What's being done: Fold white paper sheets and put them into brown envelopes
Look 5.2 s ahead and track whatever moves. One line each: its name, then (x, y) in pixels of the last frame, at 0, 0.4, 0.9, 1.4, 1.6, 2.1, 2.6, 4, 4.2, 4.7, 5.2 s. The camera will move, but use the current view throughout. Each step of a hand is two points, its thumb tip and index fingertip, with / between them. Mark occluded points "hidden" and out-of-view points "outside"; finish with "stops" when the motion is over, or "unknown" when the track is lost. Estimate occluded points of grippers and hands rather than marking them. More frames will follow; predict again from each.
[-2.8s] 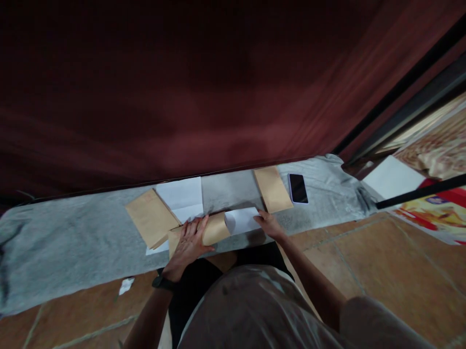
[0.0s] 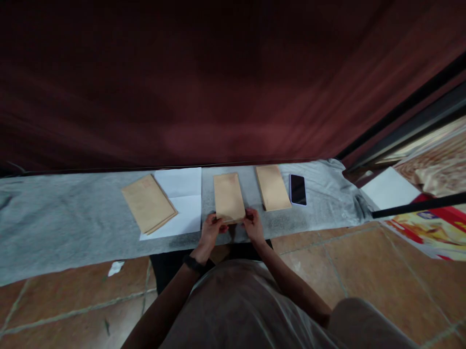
left hand: (227, 218)/(223, 217) (218, 222)/(215, 216) (240, 185)/(238, 175) (238, 203)/(240, 192) (233, 218)/(237, 205) (229, 237)/(234, 223) (228, 236)/(234, 223) (228, 233)/(233, 224) (225, 230)/(230, 224) (222, 225)/(226, 219) (221, 223)/(225, 219)
right hand: (242, 216)/(242, 211) (235, 226)/(231, 216) (233, 225)/(230, 214) (236, 225)/(231, 216) (237, 225)/(232, 216) (234, 219)/(228, 210) (231, 188)/(232, 178) (239, 227)/(233, 218) (239, 227)/(234, 220) (240, 221)/(236, 220) (230, 235)/(226, 225)

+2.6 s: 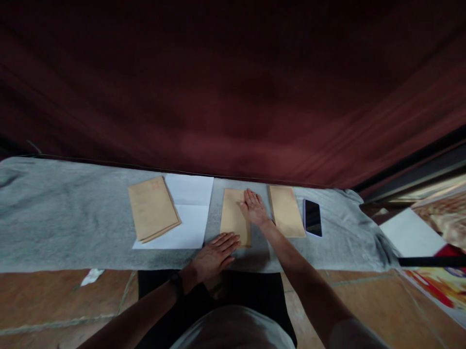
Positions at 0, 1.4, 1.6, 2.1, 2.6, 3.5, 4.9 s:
left hand: (234, 259)/(242, 244) (234, 256)/(240, 245) (231, 251)/(237, 244) (229, 245)/(233, 238) (228, 242)/(232, 238) (235, 262)/(234, 241) (246, 225)/(249, 214)
right hand: (243, 204)/(245, 192) (247, 250)/(241, 238) (247, 250)/(242, 240) (249, 243)/(244, 240) (237, 258)/(233, 245) (246, 260)/(244, 243) (246, 258)/(244, 243)

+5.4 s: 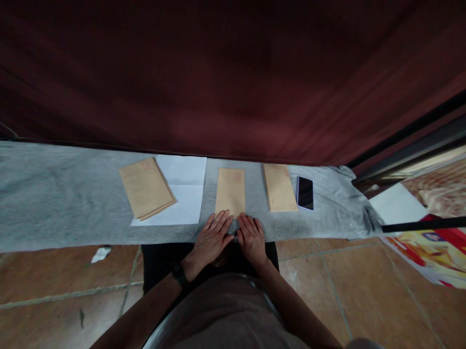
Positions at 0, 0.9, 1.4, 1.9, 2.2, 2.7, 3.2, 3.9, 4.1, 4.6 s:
left hand: (232, 236)/(233, 219) (228, 219)/(230, 212) (229, 213)/(229, 218) (226, 219)/(232, 226) (238, 211)/(237, 198) (237, 186)/(238, 175) (220, 227)/(227, 216) (214, 230)/(224, 219) (226, 235)/(229, 221) (229, 238)/(232, 223)
right hand: (239, 232)/(237, 218) (237, 213)/(237, 210) (238, 224)/(231, 215) (234, 235)/(230, 221) (234, 233)/(230, 221) (234, 231)/(229, 218) (238, 230)/(232, 218) (238, 228)/(233, 217) (233, 220)/(227, 209) (233, 194)/(232, 182)

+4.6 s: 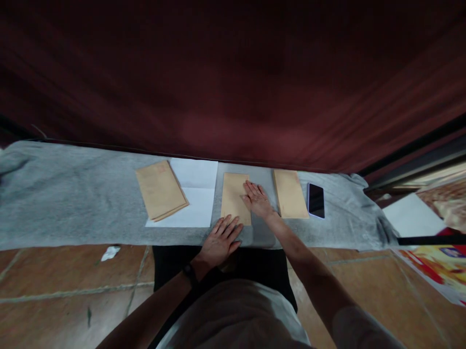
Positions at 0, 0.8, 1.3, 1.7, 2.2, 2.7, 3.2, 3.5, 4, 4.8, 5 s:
left hand: (240, 243)/(243, 227) (240, 246)/(242, 229) (240, 246)/(242, 227) (238, 242)/(236, 226) (247, 213)/(249, 200) (248, 191)/(249, 181) (240, 243)/(243, 225) (239, 244)/(241, 227) (236, 248)/(233, 229) (236, 239)/(238, 226) (235, 240)/(237, 227)
right hand: (244, 199)/(244, 186) (235, 216)/(231, 202) (244, 243)/(241, 226) (245, 242)/(243, 226) (246, 240)/(243, 225) (246, 240)/(242, 225) (245, 240)/(243, 225) (242, 241)/(240, 226) (246, 243)/(243, 228) (242, 240)/(239, 227) (241, 241)/(238, 227)

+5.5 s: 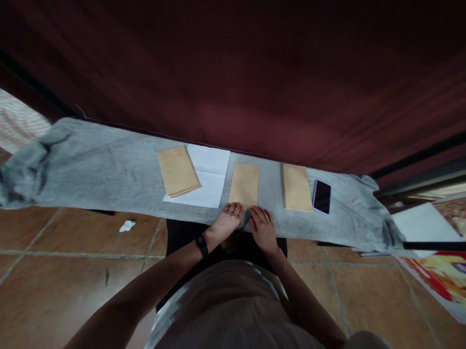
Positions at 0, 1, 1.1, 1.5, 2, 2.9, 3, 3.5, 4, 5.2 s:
brown envelope: (245, 184) (246, 182) (246, 182) (247, 184) (247, 186) (246, 187) (247, 186) (247, 187) (246, 187) (258, 187)
left hand: (235, 216)/(244, 209) (231, 206)/(240, 202) (230, 206)/(238, 201) (230, 211)/(240, 207) (238, 212)/(243, 203) (259, 187)/(260, 177) (257, 195)/(260, 186) (242, 226)/(247, 213) (238, 222)/(246, 214) unknown
right hand: (252, 220)/(248, 209) (254, 209)/(246, 203) (256, 210)/(247, 203) (261, 214)/(252, 207) (254, 223)/(252, 211) (255, 221)/(252, 209) (255, 221)/(252, 210) (255, 222)/(252, 211) (261, 216)/(258, 208) (255, 209)/(250, 197)

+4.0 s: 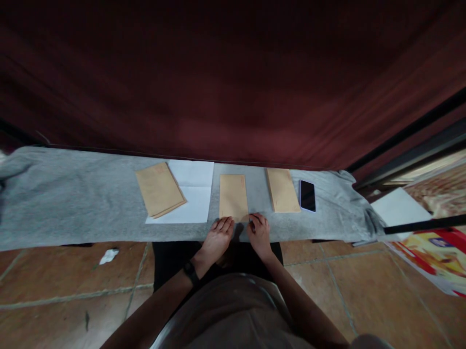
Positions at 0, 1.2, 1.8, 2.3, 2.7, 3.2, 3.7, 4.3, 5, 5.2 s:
brown envelope: (233, 197) (243, 197) (235, 197) stops
right hand: (250, 225)/(247, 217) (243, 219)/(237, 208) (243, 232)/(238, 218) stops

